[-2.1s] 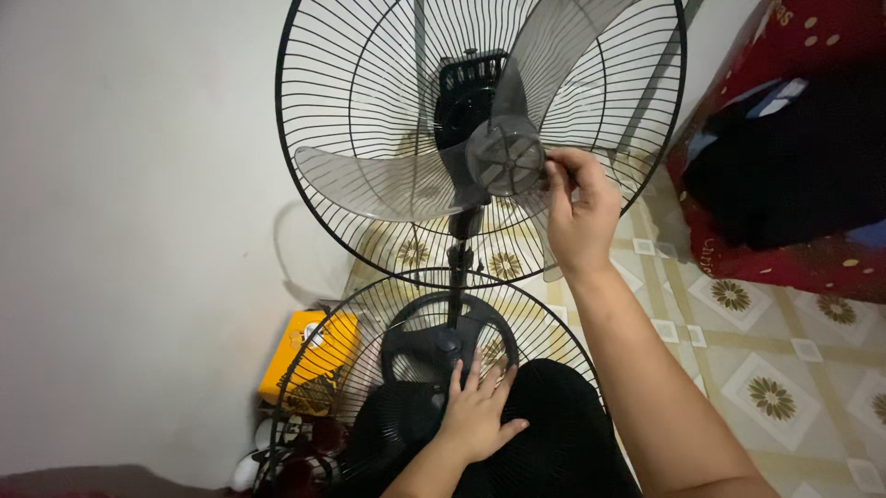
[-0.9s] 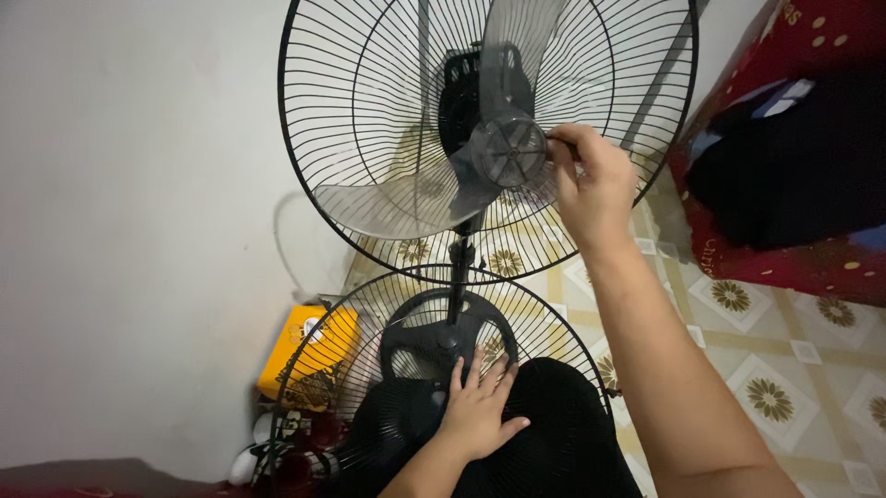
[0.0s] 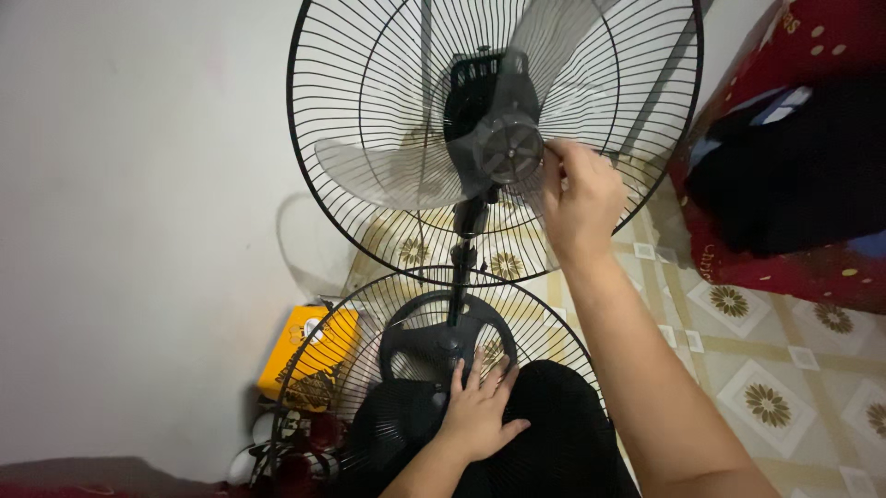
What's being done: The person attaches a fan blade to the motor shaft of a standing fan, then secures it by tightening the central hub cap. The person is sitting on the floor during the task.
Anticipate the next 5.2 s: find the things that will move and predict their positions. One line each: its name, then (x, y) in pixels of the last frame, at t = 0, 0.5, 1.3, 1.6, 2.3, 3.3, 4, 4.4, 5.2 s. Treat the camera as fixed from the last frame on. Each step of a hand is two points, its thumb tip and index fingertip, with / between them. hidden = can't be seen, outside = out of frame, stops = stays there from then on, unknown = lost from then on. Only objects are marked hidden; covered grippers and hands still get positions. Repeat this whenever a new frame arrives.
left hand: (527, 424)/(512, 366) (529, 425)/(512, 367) (528, 423)/(514, 364) (538, 429)/(524, 372) (535, 428)/(521, 369) (505, 393)/(501, 350) stops
right hand: (551, 155)/(552, 148) (513, 195)/(523, 188) (493, 236)/(501, 209) (531, 212)/(581, 166) (531, 213)/(551, 178) (520, 204)/(585, 143) (536, 203)/(586, 151) (492, 230)/(497, 200) (539, 204)/(556, 165)

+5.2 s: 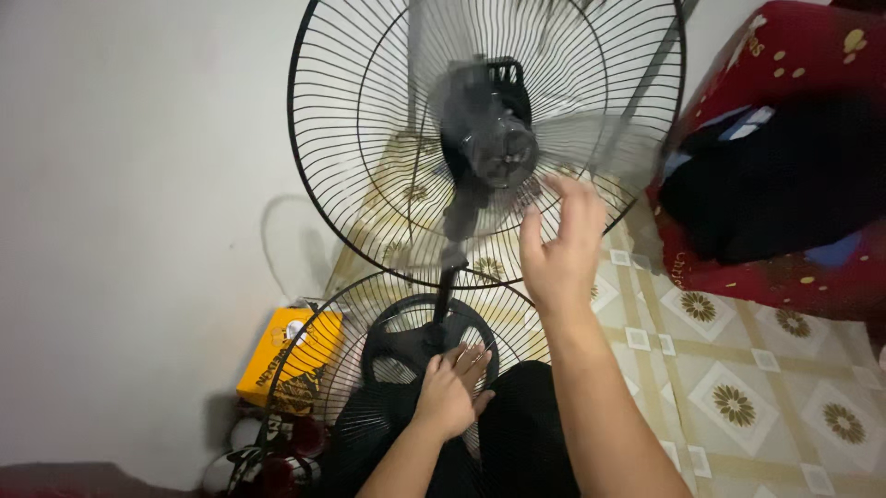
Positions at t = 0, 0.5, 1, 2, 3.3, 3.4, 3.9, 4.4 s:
right hand: (529, 212)/(547, 174) (479, 240)/(512, 189) (487, 188)/(477, 129) (485, 171)/(531, 141) (488, 181)/(527, 138) (492, 176)/(535, 155) (487, 184)/(531, 137) (488, 193)/(505, 126)

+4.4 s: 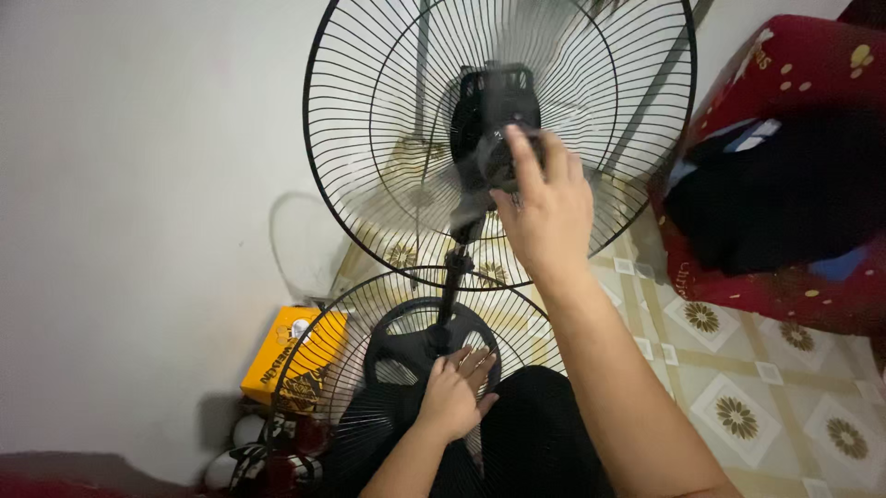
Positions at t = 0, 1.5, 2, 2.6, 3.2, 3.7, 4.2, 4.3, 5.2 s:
right hand: (496, 196)/(516, 130) (502, 201)/(538, 173) (499, 189)/(542, 169) (502, 188)/(542, 178) (509, 180)/(542, 163) (507, 184)/(550, 171) (497, 186)/(524, 136) (503, 181)/(538, 137) (494, 191)/(532, 136)

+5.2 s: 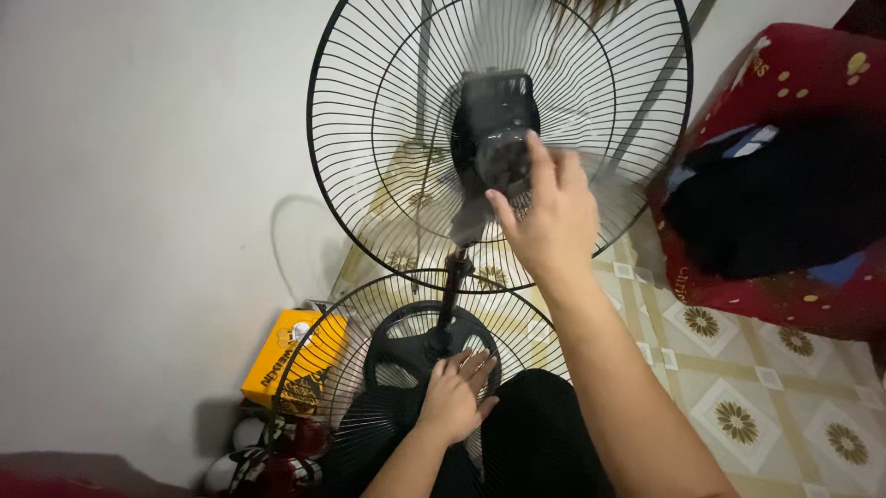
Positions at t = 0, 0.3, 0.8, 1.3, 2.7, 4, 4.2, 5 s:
right hand: (495, 195)/(533, 141) (502, 203)/(516, 141) (510, 198)/(544, 170) (508, 195)/(551, 151) (506, 197)/(534, 147) (504, 204)/(510, 141) (501, 185)/(535, 132) (502, 191)/(532, 143)

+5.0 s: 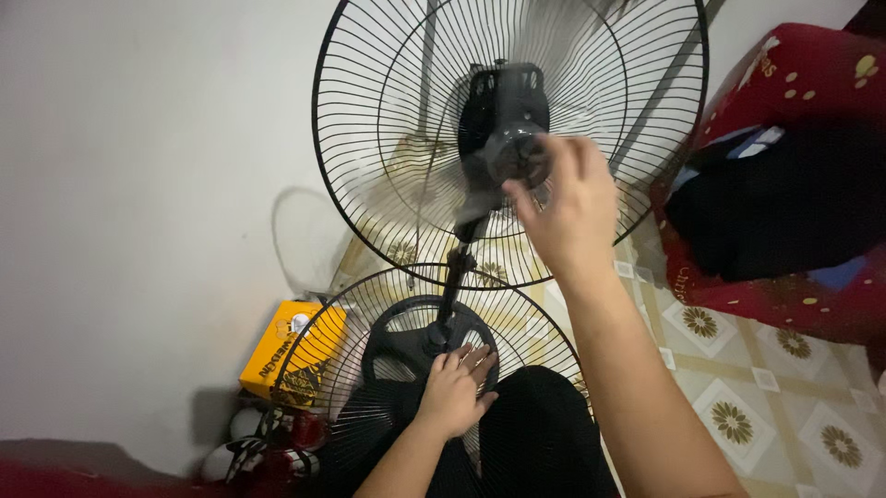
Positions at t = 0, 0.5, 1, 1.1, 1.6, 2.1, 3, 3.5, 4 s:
right hand: (510, 187)/(543, 140) (510, 192)/(544, 150) (502, 178)/(541, 154) (500, 184)/(538, 129) (495, 196)/(525, 185) (504, 179)/(548, 153) (500, 199)/(510, 131) (507, 203)/(508, 136) (505, 198)/(542, 142)

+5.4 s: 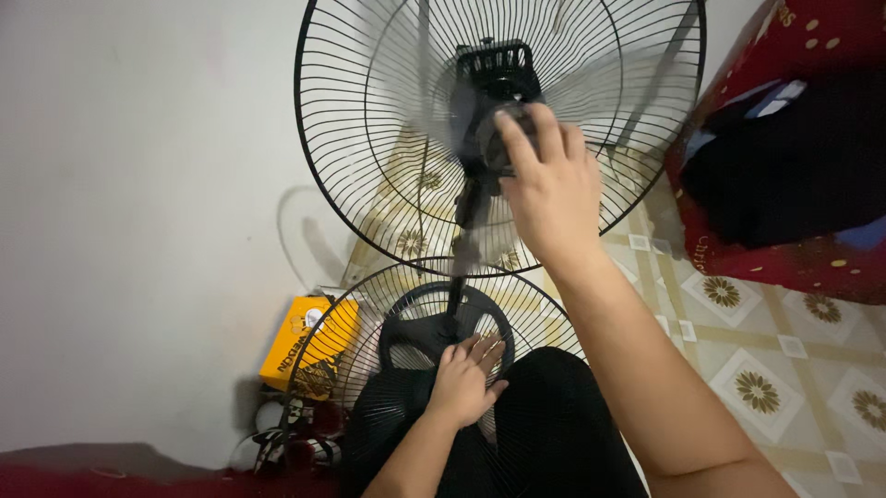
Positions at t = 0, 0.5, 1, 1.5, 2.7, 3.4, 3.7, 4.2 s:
translucent gray three-blade fan propeller with hub: (508, 138) (505, 139) (506, 135) (508, 138) (497, 142) (492, 129) stops
left hand: (505, 385)/(500, 344) (506, 383)/(500, 342) (506, 383)/(500, 341) (505, 382)/(500, 341) (488, 277)/(477, 261) (514, 169)/(535, 127) (528, 170)/(499, 109) (532, 184)/(548, 149)
right hand: (506, 184)/(506, 115) (511, 185)/(500, 119) (505, 185)/(520, 127) (503, 174)/(551, 129) (489, 347)/(489, 315) stops

